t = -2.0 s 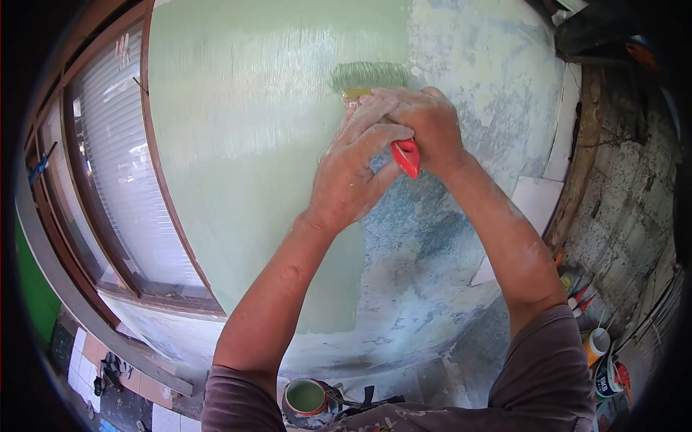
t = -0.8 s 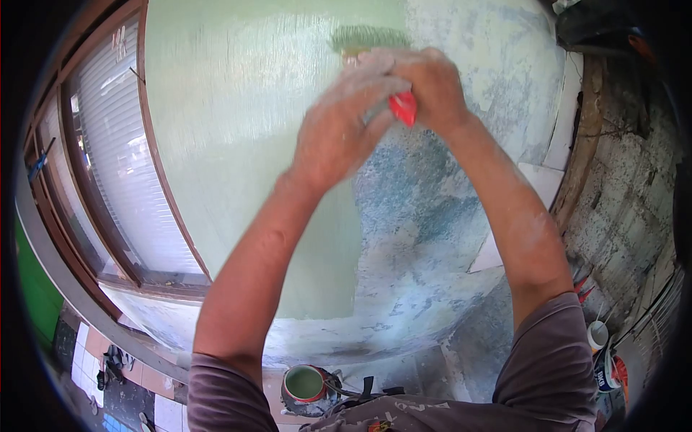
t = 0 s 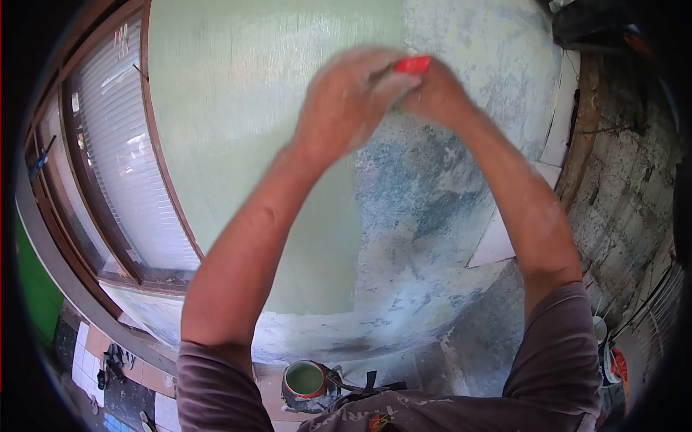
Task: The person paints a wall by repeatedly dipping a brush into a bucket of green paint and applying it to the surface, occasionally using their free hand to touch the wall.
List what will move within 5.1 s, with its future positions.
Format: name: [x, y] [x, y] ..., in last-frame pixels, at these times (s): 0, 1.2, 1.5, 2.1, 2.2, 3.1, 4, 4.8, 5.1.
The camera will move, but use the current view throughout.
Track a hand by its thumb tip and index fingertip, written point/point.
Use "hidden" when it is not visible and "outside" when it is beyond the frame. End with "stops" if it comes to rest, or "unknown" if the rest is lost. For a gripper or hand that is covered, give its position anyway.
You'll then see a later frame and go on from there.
wide paintbrush with red-tipped handle: [398, 69] [366, 172] [388, 147] [365, 155] [366, 167] [388, 139] [359, 246] [357, 219] [358, 254]
left hand: [411, 84]/[404, 67] [382, 226]/[388, 203] [396, 159]/[393, 138] [376, 206]/[385, 183] [375, 222]/[384, 199] [385, 155]/[391, 127] [373, 278]/[373, 259] [371, 264]/[374, 245] [370, 293]/[371, 277]
right hand: [382, 97]/[386, 80] [369, 190]/[357, 172] [382, 158]/[384, 152] [370, 170]/[363, 153] [370, 185]/[358, 165] [376, 138]/[375, 131] [362, 263]/[361, 251] [361, 236]/[358, 218] [357, 273]/[352, 257]

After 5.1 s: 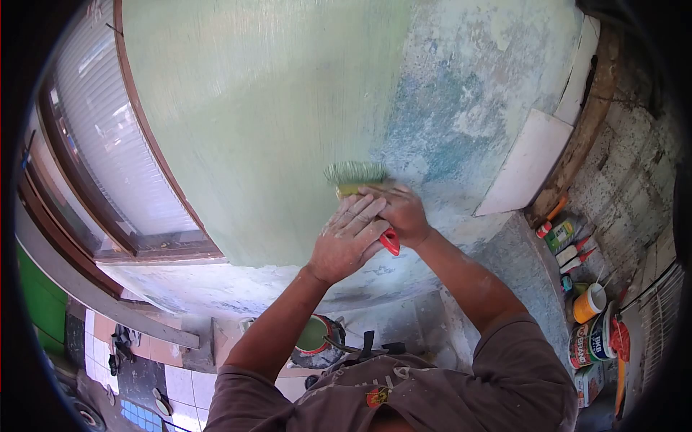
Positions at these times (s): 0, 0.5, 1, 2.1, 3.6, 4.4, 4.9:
wide paintbrush with red-tipped handle: [368, 199] [396, 54] [364, 205] [360, 220] [355, 266] [358, 258] [377, 212]
left hand: [383, 243]/[383, 224] [420, 106]/[432, 75] [377, 251]/[379, 234] [374, 264]/[373, 249] [368, 287]/[366, 275] [366, 291]/[368, 280] [376, 222]/[374, 203]
right hand: [366, 220]/[361, 202] [393, 64]/[389, 43] [366, 224]/[361, 207] [363, 238]/[360, 226] [356, 280]/[354, 275] [357, 276]/[357, 264] [367, 214]/[370, 203]

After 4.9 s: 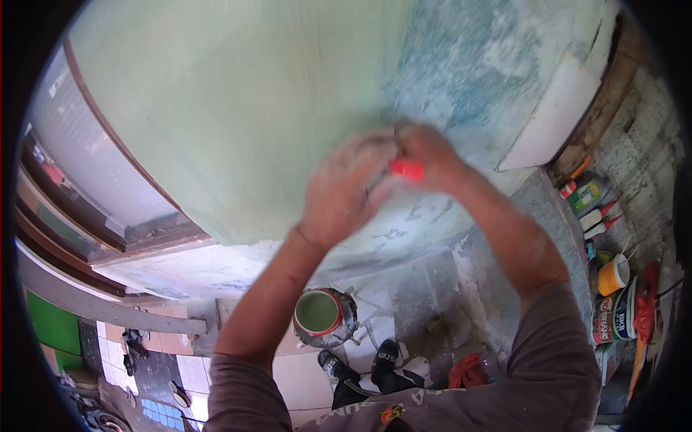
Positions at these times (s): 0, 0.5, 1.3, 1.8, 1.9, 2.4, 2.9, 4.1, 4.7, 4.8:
wide paintbrush with red-tipped handle: [397, 166] [374, 184] [324, 224] [182, 15] hidden hidden hidden [196, 158] [80, 136] [53, 135]

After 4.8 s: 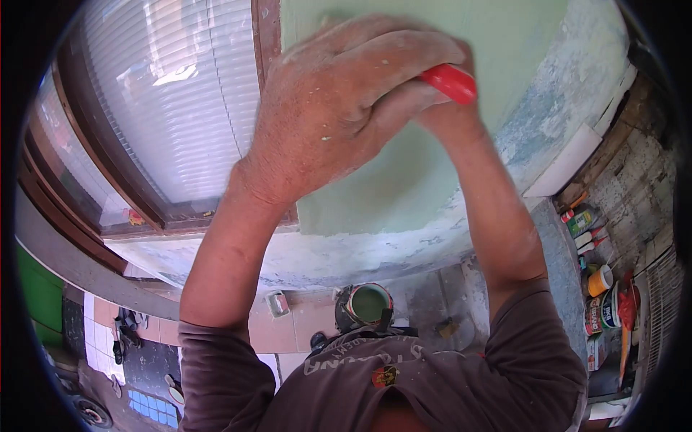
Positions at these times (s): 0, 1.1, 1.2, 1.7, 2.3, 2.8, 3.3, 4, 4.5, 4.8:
wide paintbrush with red-tipped handle: [427, 76] [325, 228] [329, 203] [309, 212] [324, 232] [365, 201] [399, 199] [495, 244] [472, 280] [448, 298]
left hand: [418, 94]/[445, 61] [338, 259]/[342, 242] [341, 271]/[352, 254] [323, 250]/[329, 234] [336, 263]/[343, 249] [381, 247]/[400, 234] [410, 254]/[430, 241] [507, 290]/[526, 279] [539, 162]/[547, 150] [455, 238]/[458, 230]
right hand: [372, 72]/[366, 51] [323, 244]/[318, 229] [319, 225]/[316, 207] [304, 225]/[300, 211] [320, 252]/[315, 238] [354, 219]/[350, 204] [380, 217]/[379, 198] [481, 254]/[490, 232] [480, 276]/[473, 269] [454, 293]/[450, 288]

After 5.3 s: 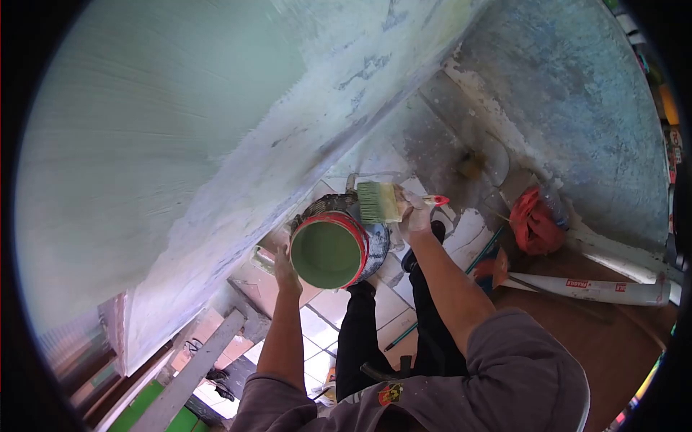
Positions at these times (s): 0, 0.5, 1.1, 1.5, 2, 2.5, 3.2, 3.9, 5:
wide paintbrush with red-tipped handle: [394, 202] [392, 202] [457, 156] [481, 132] [507, 131] [482, 127] [467, 130] [481, 142] hidden
red-rimmed bucket of green paint: [329, 252] [333, 254] [404, 192] [437, 158] [432, 164] [449, 145] [447, 146] [448, 144] hidden
left hand: [279, 246]/[287, 239] [304, 247]/[313, 234] [363, 193]/[371, 184] [387, 160]/[399, 158] [389, 165]/[394, 163] [432, 165]/[412, 145] [432, 165]/[413, 144] [433, 168]/[415, 149] unknown
right hand: [404, 193]/[395, 187] [403, 192]/[392, 187] [469, 147]/[454, 142] [492, 124]/[479, 118] [522, 130]/[512, 119] [480, 131]/[473, 119] [462, 136]/[459, 125] [494, 134]/[485, 129] unknown

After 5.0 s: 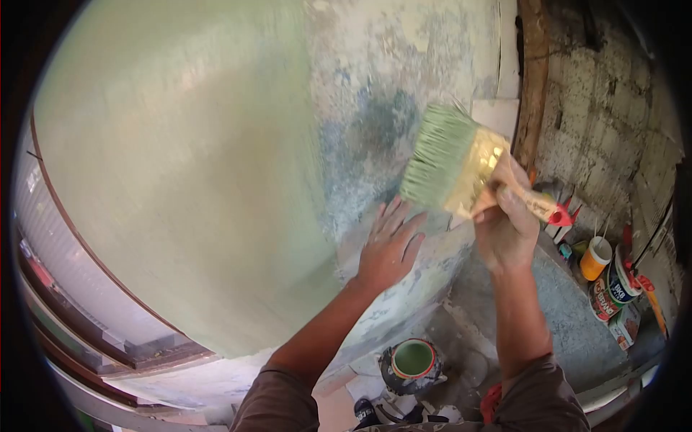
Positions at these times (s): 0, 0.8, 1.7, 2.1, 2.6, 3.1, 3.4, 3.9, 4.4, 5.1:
wide paintbrush with red-tipped handle: [482, 175] outside outside outside outside outside outside outside outside outside
left hand: [418, 239]/[418, 218] [407, 175]/[416, 155] [407, 176]/[416, 154] [407, 179]/[417, 156] [409, 179]/[418, 155] [409, 180]/[418, 157] [409, 91]/[417, 58] [411, 87]/[411, 53] [413, 80]/[412, 51] outside
right hand: [504, 193]/[490, 150] outside outside outside outside outside outside outside outside outside

